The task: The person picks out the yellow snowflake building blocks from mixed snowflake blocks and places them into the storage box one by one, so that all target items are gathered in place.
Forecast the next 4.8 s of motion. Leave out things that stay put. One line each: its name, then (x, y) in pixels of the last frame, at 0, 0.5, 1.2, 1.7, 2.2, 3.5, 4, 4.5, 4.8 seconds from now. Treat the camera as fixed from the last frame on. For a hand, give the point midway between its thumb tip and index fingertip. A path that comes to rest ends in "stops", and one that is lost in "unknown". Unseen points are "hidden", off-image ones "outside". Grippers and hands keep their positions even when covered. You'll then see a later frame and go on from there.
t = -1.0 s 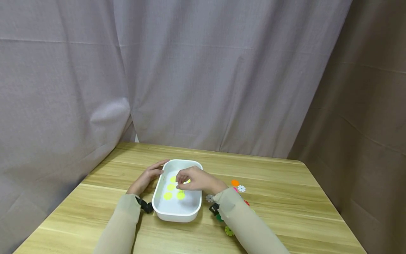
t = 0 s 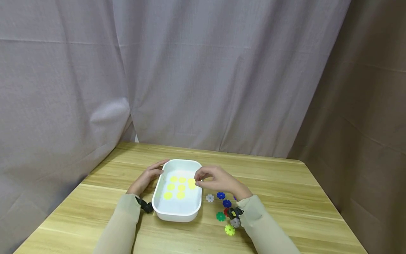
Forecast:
yellow snowflake block: (230, 230) (230, 230) (230, 230) (230, 230) (229, 229) (229, 225) (216, 205) (194, 189) (191, 190)
right hand: (203, 182) (215, 185) (237, 209) (235, 227) (235, 228) (235, 222) (223, 203) (200, 188) (196, 188)

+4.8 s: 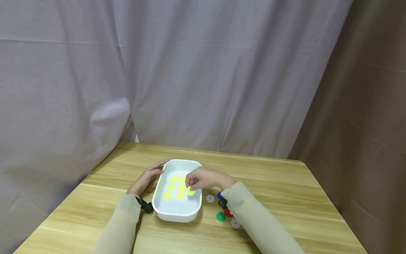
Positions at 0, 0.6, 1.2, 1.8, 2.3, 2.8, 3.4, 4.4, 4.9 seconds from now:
right hand: (196, 188) (196, 190) (193, 188) (192, 185) (194, 186) (207, 188) (231, 189) (258, 210) (259, 211)

